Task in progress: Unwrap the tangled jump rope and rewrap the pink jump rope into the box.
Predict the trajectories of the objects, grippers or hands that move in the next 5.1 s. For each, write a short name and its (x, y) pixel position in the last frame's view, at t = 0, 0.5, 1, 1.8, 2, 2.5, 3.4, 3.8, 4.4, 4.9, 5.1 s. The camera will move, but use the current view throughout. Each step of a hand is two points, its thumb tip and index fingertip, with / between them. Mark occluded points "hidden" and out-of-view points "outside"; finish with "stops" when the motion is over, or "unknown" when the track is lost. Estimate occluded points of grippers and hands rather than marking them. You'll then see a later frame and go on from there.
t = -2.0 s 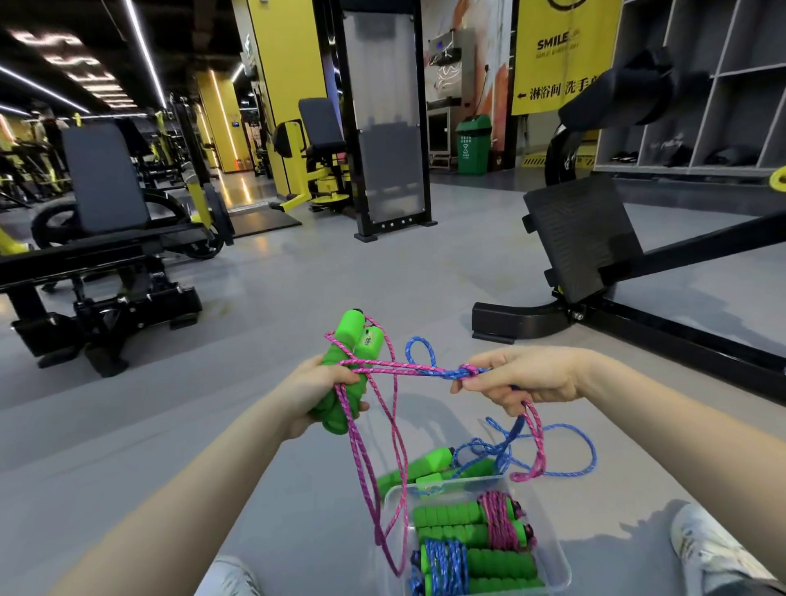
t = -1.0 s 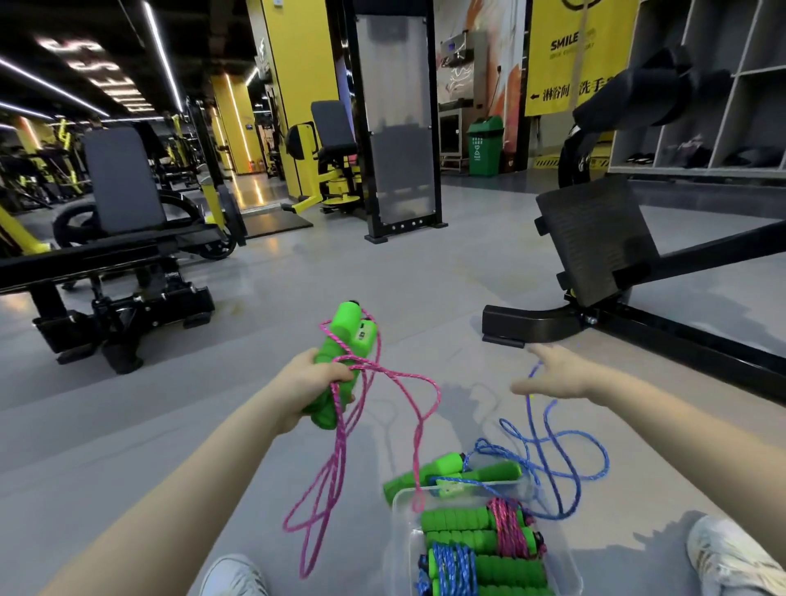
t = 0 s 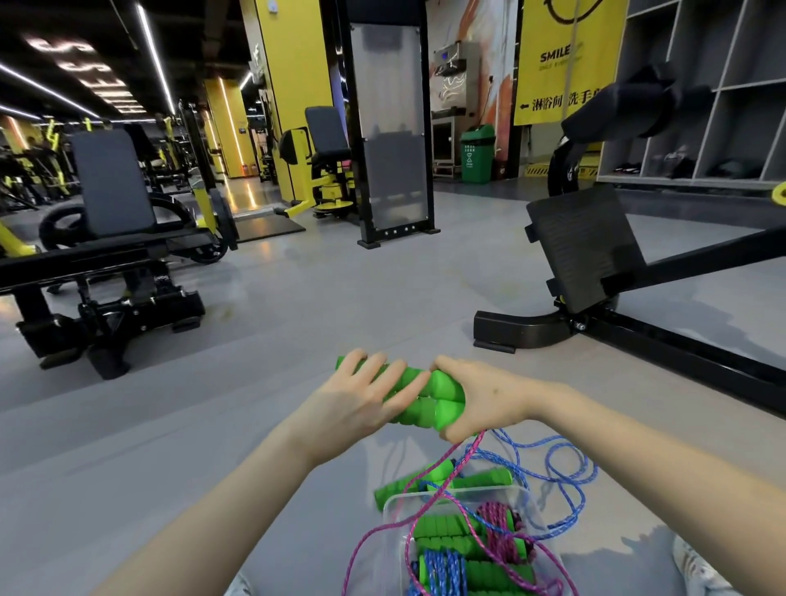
pink jump rope with green handles: (411, 396) (414, 394) (415, 388) (385, 319) (359, 320) (425, 406) (379, 366) (454, 408) (397, 368) (444, 424) (485, 431)
left hand: (383, 383)/(420, 366) (392, 405)/(418, 375) (369, 388)/(415, 372) (352, 336)/(385, 305) (323, 354)/(373, 310) (382, 400)/(435, 401) (345, 370)/(387, 362) (428, 413)/(461, 406) (366, 373)/(404, 364) (419, 425)/(444, 423) (468, 437)/(481, 426)
right hand: (442, 435)/(442, 390) (429, 424)/(425, 389) (441, 403)/(420, 377) (453, 348)/(437, 359) (420, 371)/(427, 399) (464, 361)/(452, 365) (440, 419)/(431, 428) (450, 337)/(484, 362) (426, 412)/(415, 430) (444, 359)/(480, 375) (457, 368)/(473, 389)

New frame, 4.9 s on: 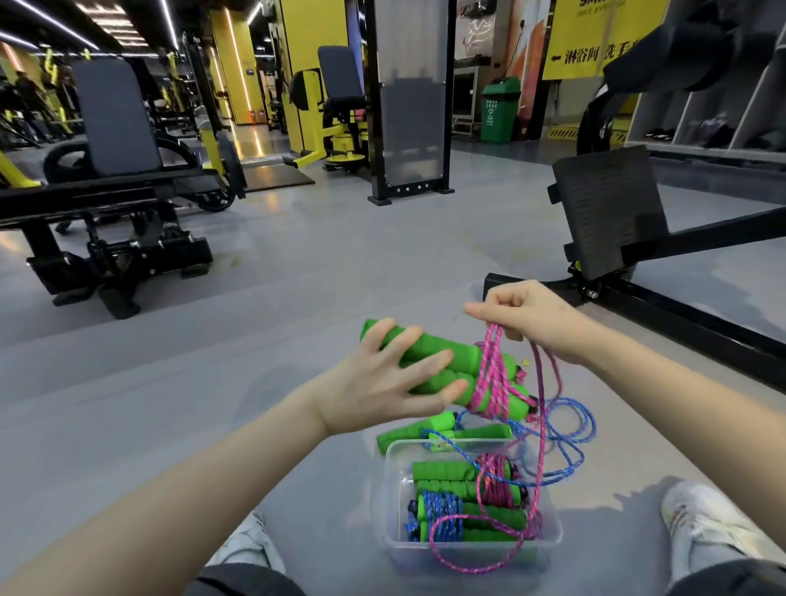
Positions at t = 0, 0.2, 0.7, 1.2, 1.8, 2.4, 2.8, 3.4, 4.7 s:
pink jump rope with green handles: (457, 371) (498, 380) (398, 325) (487, 382) (396, 326) (492, 340) (411, 331) (446, 390) (454, 336)
left hand: (431, 371)/(457, 369) (482, 384)/(497, 372) (376, 325)/(399, 322) (464, 380)/(480, 376) (363, 331)/(396, 323) (459, 345)/(472, 330) (368, 345)/(408, 324) (410, 378)/(442, 380) (453, 331)/(451, 334)
right hand: (461, 307)/(497, 325) (472, 318)/(488, 340) (440, 375)/(435, 396) (474, 299)/(508, 330) (449, 361)/(465, 382) (485, 311)/(489, 340) (451, 362)/(441, 378) (472, 340)/(473, 340) (469, 309)/(459, 304)

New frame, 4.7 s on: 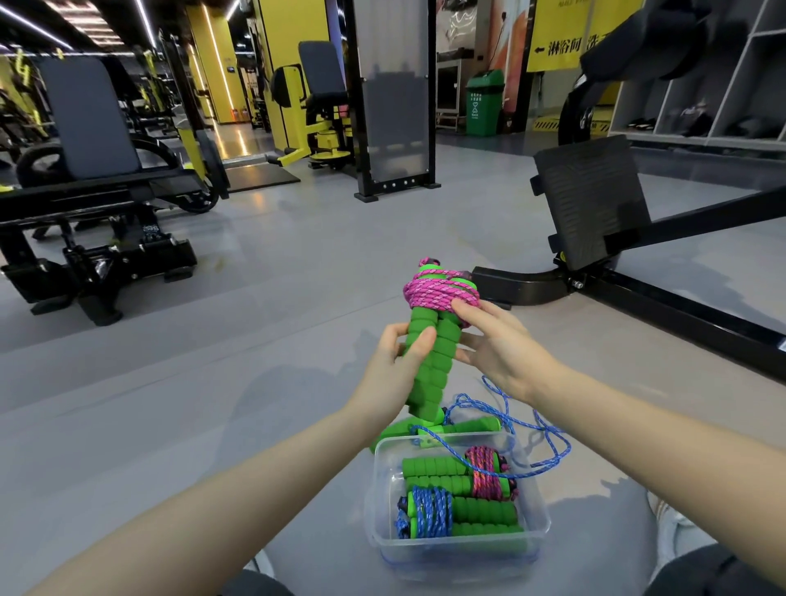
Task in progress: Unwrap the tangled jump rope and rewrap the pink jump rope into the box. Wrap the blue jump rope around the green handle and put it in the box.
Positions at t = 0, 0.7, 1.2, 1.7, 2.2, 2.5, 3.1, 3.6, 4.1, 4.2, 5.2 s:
pink jump rope with green handles: (435, 332) (455, 443) (454, 460) (452, 467) (457, 469) (458, 472) (451, 467) (445, 464) (444, 510) stops
blue jump rope with green handles: (440, 429) (440, 429) (440, 429) (440, 429) (439, 414) (439, 417) (435, 417) (435, 421) (435, 421) (435, 421) (450, 408)
clear plastic box: (458, 494) (458, 494) (458, 494) (458, 494) (458, 494) (458, 494) (458, 494) (455, 493) (455, 534) (452, 532) (445, 519)
left hand: (433, 326)/(432, 330) (405, 459)/(437, 452) (408, 464)/(438, 459) (423, 509)/(430, 464) (427, 505)/(424, 475) (426, 503)/(422, 477) (431, 509)/(422, 478) (428, 515)/(423, 477) (442, 499)/(425, 464) (426, 439)/(412, 425) (399, 430)/(390, 423)
right hand: (449, 304)/(439, 299) (433, 439)/(421, 429) (434, 446)/(421, 441) (419, 450)/(413, 448) (511, 459)/(507, 452) (517, 482)/(515, 479) (469, 421)/(479, 417) (464, 475)/(452, 455) (444, 481)/(441, 476) (451, 485)/(451, 490) (511, 405)/(490, 383)

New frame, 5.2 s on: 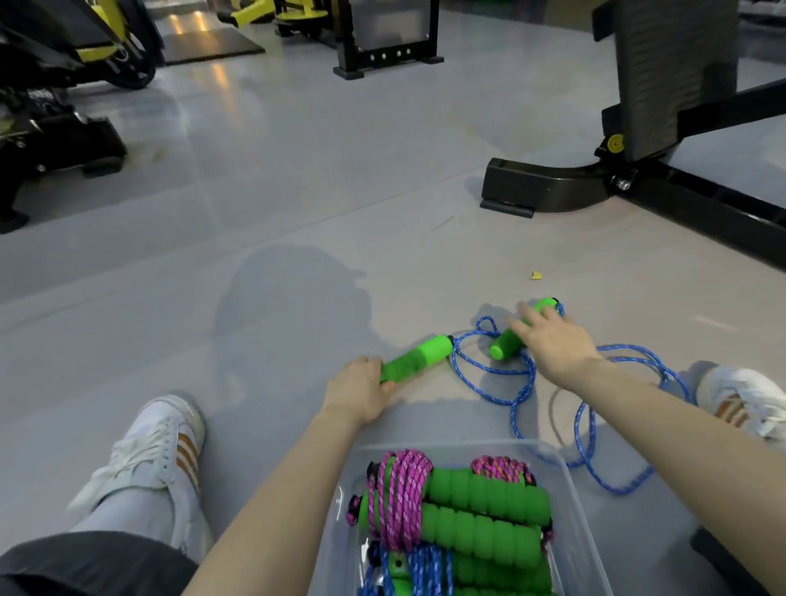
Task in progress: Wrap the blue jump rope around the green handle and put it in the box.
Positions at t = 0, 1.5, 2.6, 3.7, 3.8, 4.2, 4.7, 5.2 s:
blue jump rope with green handles: (461, 350) (437, 44) (488, 285) (440, 258) (418, 244) (445, 269) (454, 285) (475, 305)
left hand: (389, 376)/(377, 365) (371, 170)/(368, 127) (428, 317)/(481, 259) (335, 261)/(416, 239) (310, 249)/(391, 222) (351, 268)/(430, 250) (387, 313)/(465, 287) (393, 338)/(480, 320)
right hand: (541, 343)/(513, 314) (522, 206)/(509, 96) (562, 336)/(516, 257) (581, 258)/(630, 335) (602, 236)/(650, 302) (479, 339)/(456, 200) (519, 319)/(496, 262) (525, 321)/(502, 266)

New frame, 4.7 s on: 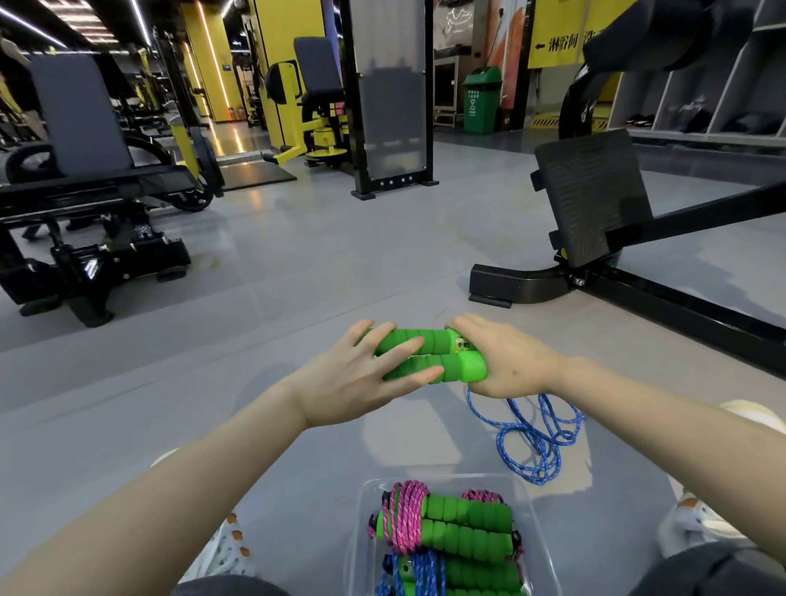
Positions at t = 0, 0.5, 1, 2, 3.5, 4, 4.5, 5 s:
blue jump rope with green handles: (426, 355) (436, 364) (432, 367) (400, 312) (435, 371) (462, 312) (405, 338) (492, 374)
left hand: (395, 373)/(434, 357) (398, 385)/(443, 375) (391, 389)/(437, 377) (361, 338)/(402, 319) (399, 382)/(434, 379) (422, 342)/(461, 329) (376, 357)/(409, 347) (446, 391)/(488, 388)
right hand: (470, 376)/(455, 344) (473, 377)/(459, 346) (468, 379)/(455, 346) (437, 350)/(446, 370) (449, 313)/(499, 340) (473, 332)/(472, 348) (446, 328)/(478, 356) (471, 288)/(485, 328)

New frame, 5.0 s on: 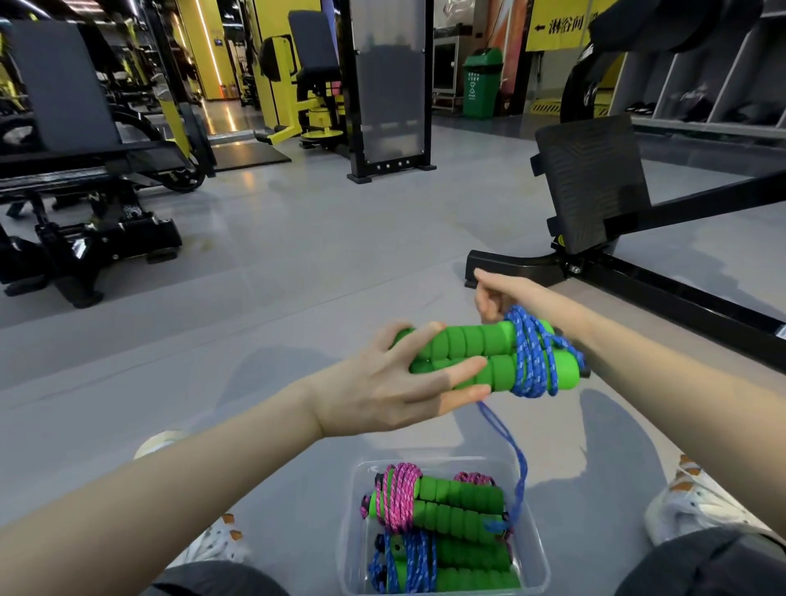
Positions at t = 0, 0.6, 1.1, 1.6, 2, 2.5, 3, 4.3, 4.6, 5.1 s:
blue jump rope with green handles: (489, 358) (404, 282) (332, 277) (454, 400) (445, 290) (360, 282) (341, 281) (416, 286) (392, 288) (422, 346)
left hand: (442, 374)/(485, 371) (370, 306)/(405, 291) (302, 306)/(337, 285) (405, 408)/(447, 406) (394, 316)/(440, 301) (316, 323)/(363, 289) (288, 330)/(339, 289) (364, 324)/(411, 291) (331, 333)/(390, 296) (372, 362)/(422, 354)
right hand: (469, 271)/(482, 311) (450, 305)/(450, 335) (431, 314)/(445, 341) (455, 298)/(474, 319) (464, 313)/(457, 340) (428, 317)/(429, 338) (457, 312)/(494, 335) (459, 289)/(443, 322) (456, 304)/(452, 330) (451, 292)/(453, 306)

